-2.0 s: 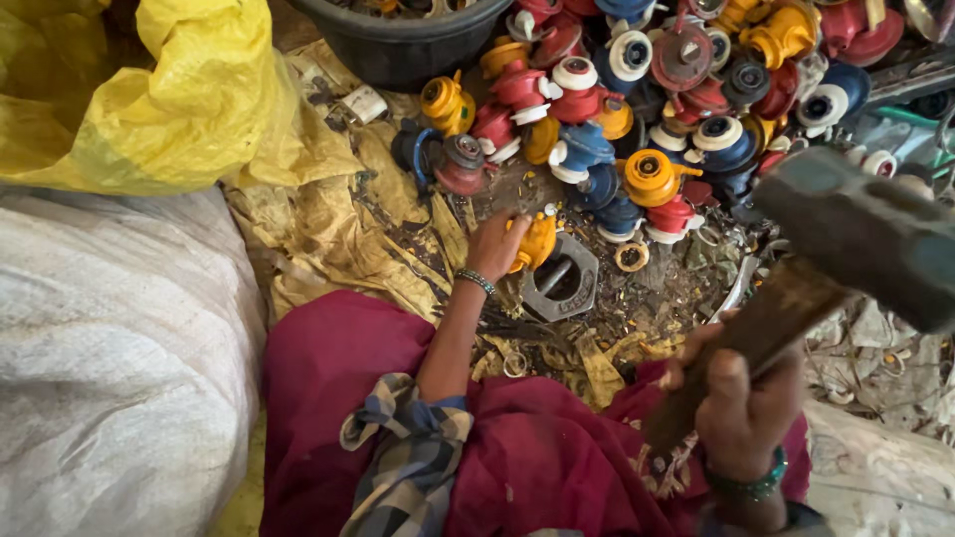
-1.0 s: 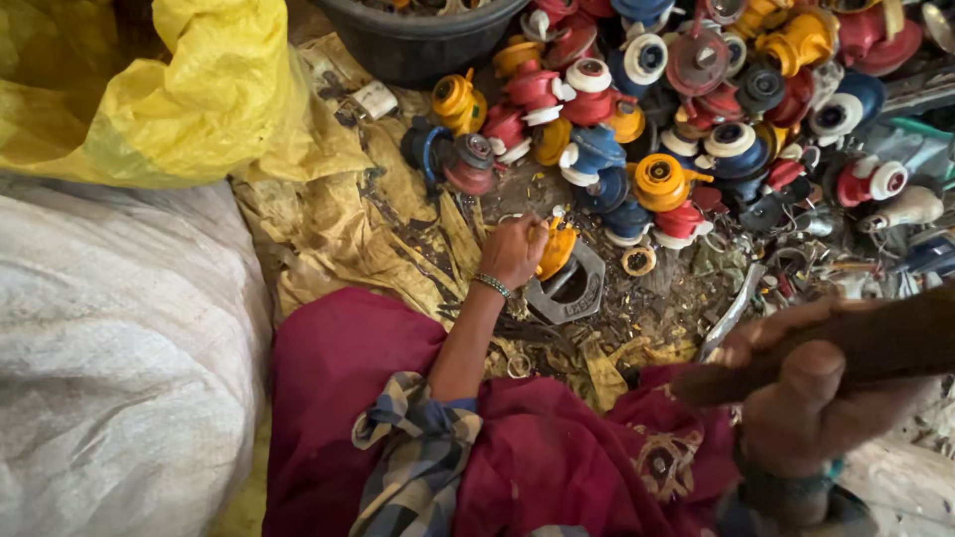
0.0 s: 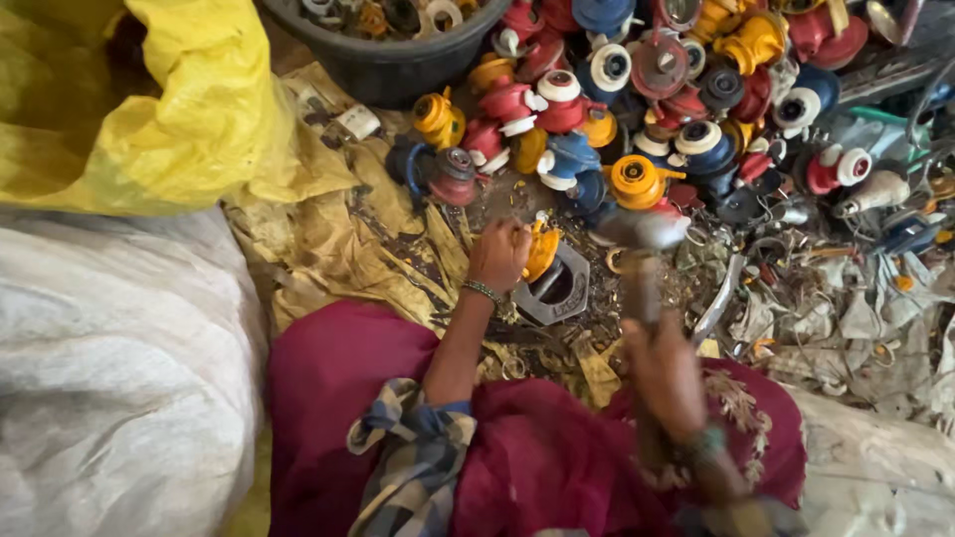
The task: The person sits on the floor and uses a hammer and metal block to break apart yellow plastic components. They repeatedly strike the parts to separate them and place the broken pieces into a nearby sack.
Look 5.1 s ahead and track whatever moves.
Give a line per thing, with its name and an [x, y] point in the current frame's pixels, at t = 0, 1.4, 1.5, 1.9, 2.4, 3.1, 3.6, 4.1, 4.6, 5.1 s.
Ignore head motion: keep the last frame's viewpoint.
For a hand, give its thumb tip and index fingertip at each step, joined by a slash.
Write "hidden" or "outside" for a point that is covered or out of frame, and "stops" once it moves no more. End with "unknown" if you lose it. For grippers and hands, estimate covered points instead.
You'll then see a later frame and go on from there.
wooden-handled hammer: [642, 291] [730, 275] [861, 272] [635, 293] [662, 299] [631, 315] [594, 297] [887, 362] [776, 295] [769, 289]
left hand: [528, 231]/[521, 231] [524, 233]/[517, 227] [525, 234]/[518, 228] [524, 234]/[516, 227] [518, 238]/[512, 236] [517, 224]/[506, 239] [520, 229]/[512, 249] [524, 227]/[514, 245] [515, 224]/[504, 243] [530, 232]/[529, 232]
right hand: [635, 332]/[645, 335] [711, 333]/[705, 325] [753, 336]/[745, 316] [624, 329]/[632, 326] [639, 317]/[645, 315] [614, 351]/[633, 339] [604, 336]/[621, 324] [710, 350]/[705, 339] [732, 336]/[715, 332] [728, 343]/[725, 321]

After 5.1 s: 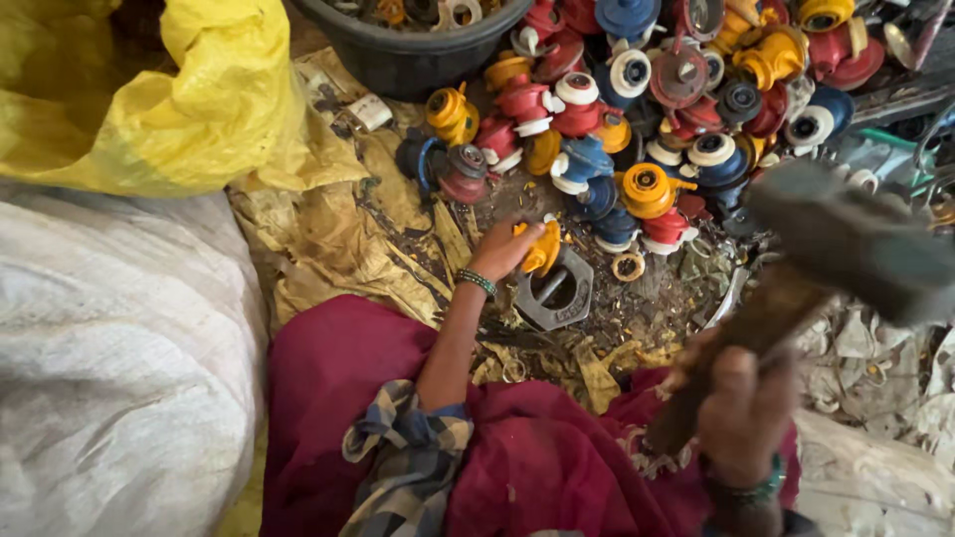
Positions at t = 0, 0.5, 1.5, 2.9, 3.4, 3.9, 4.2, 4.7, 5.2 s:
wooden-handled hammer: [788, 298] [619, 295] [668, 299] [598, 293] [898, 369] [858, 292] [616, 301] [611, 318] [616, 324]
yellow gas regulator: [539, 245] [538, 244] [538, 249] [536, 250] [532, 255] [533, 245] [532, 251] [519, 238] [522, 256]
left hand: [539, 224]/[537, 223] [528, 215]/[515, 229] [526, 219]/[516, 232] [525, 220]/[519, 229] [523, 226]/[517, 234] [523, 221]/[518, 228] [519, 228]/[514, 232] [532, 254]/[506, 222] [536, 234]/[513, 238]
right hand: [743, 351]/[739, 328] [608, 331]/[615, 331] [629, 340]/[632, 331] [606, 326]/[618, 327] [706, 329]/[707, 308] [764, 348]/[740, 349] [609, 333]/[614, 326] [617, 329]/[601, 341] [627, 324]/[603, 339]

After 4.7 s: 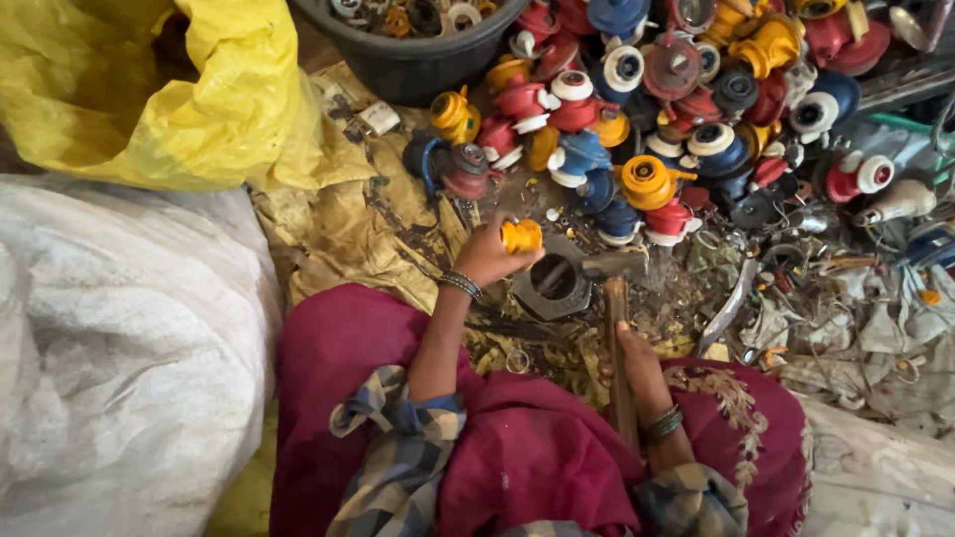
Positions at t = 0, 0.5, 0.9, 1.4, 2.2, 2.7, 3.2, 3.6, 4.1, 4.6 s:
wooden-handled hammer: [616, 316] [620, 321] [617, 322] [618, 319] [617, 320] [617, 319] [617, 301] [601, 299] [603, 287] [784, 293]
yellow gas regulator: [521, 237] [523, 254] [536, 257] [549, 251] [534, 253] [528, 248] [539, 254] stops
left hand: [532, 252]/[508, 223] [534, 232]/[516, 239] [550, 240]/[530, 216] [555, 224]/[553, 215] [531, 214]/[523, 220] [514, 205]/[515, 215] [531, 212]/[524, 237] stops
right hand: [622, 327]/[608, 339] [631, 321]/[608, 336] [628, 322]/[606, 336] [629, 319]/[608, 336] [629, 322]/[609, 338] [623, 321]/[605, 336] [596, 340]/[616, 334] [586, 324]/[609, 320] [601, 325]/[609, 321] [650, 305]/[656, 294]

